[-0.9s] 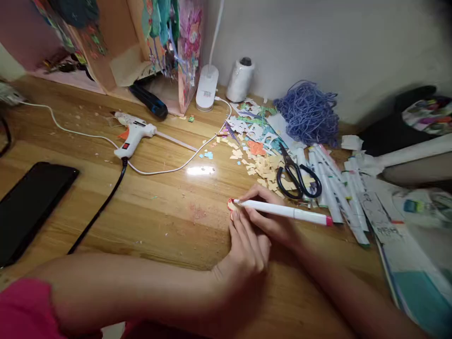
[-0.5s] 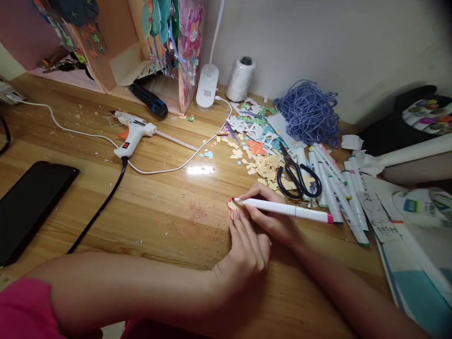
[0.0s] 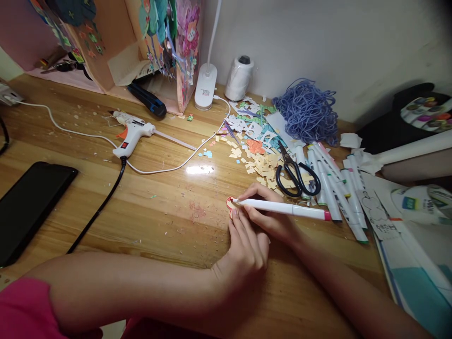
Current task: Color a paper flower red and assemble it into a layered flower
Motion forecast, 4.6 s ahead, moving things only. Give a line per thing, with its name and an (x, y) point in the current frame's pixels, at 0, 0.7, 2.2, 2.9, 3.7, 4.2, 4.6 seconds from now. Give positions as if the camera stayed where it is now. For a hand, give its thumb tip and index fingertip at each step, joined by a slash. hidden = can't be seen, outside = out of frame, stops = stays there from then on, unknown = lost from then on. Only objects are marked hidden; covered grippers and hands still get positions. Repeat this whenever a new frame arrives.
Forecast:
left hand: (262, 238)/(249, 222) (263, 237)/(251, 219) (260, 234)/(255, 217) (262, 236)/(254, 218) (263, 236)/(250, 224) (263, 237)/(248, 230) (264, 238)/(248, 233)

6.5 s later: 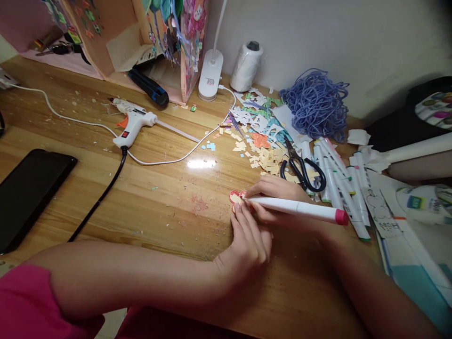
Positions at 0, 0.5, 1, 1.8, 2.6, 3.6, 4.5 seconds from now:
white marker with red end: (295, 207) (297, 204) (295, 208) (294, 210) (290, 218) stops

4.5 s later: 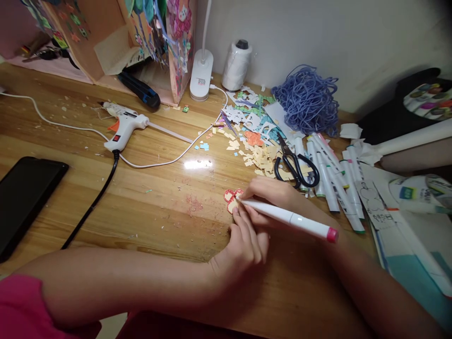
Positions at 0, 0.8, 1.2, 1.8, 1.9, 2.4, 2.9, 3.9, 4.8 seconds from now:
white marker with red end: (285, 216) (285, 215) (287, 211) (286, 208) (288, 206) (285, 209) (285, 208) (289, 209) (285, 208)
left hand: (259, 230)/(253, 214) (258, 232)/(252, 216) (258, 232)/(253, 216) (260, 230)/(251, 216) (262, 231)/(251, 217) (262, 232)/(249, 220) (261, 231)/(251, 217) (256, 231)/(253, 215) (259, 232)/(249, 223)

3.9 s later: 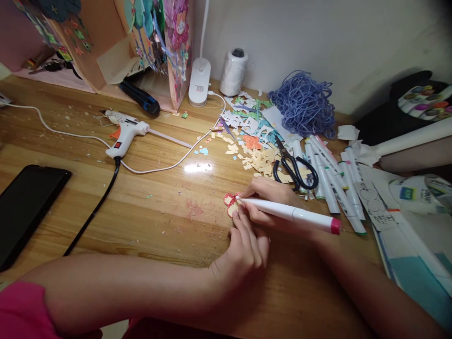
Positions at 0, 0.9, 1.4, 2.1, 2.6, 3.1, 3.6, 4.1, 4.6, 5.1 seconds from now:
white marker with red end: (288, 212) (284, 211) (280, 212) (281, 207) (280, 194) (277, 200) (274, 185) (265, 200) (267, 199) (268, 197)
left hand: (256, 235)/(253, 219) (259, 236)/(249, 227) (258, 236)/(252, 221) (259, 237)/(250, 227) (263, 237)/(248, 231) (261, 236)/(248, 236) (260, 236)/(247, 231) stops
right hand: (247, 204)/(246, 204) (247, 203)/(246, 203) (242, 206)/(240, 205) (242, 205)/(240, 204) (241, 198)/(241, 199) (241, 199)/(239, 199) (239, 194)/(237, 188) (233, 203)/(230, 202) stops

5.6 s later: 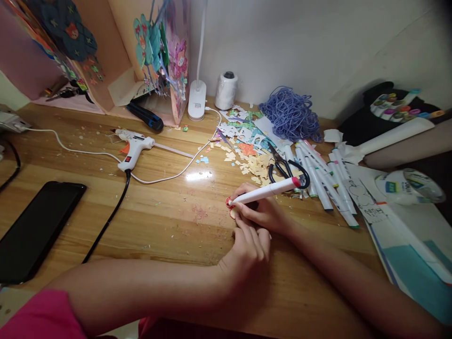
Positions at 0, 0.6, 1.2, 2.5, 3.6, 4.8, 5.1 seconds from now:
white marker with red end: (264, 192) (266, 193) (257, 184) (257, 185) (272, 201) (273, 204) (273, 199)

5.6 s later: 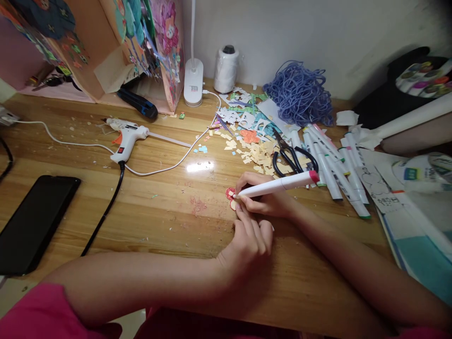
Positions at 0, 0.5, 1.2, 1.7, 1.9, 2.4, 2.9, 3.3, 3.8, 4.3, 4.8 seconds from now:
white marker with red end: (275, 186) (278, 188) (276, 194) (276, 199) (276, 198) (278, 200) (279, 195) (279, 193) (276, 183) (276, 185) (300, 172)
right hand: (240, 198)/(239, 197) (240, 197)/(238, 197) (240, 196)/(238, 198) (240, 196)/(237, 198) (240, 198)/(238, 201) (241, 198)/(241, 200) (242, 196)/(243, 199) (242, 195)/(246, 198) (240, 195)/(244, 196) (241, 195)/(244, 196) (257, 174)/(256, 175)

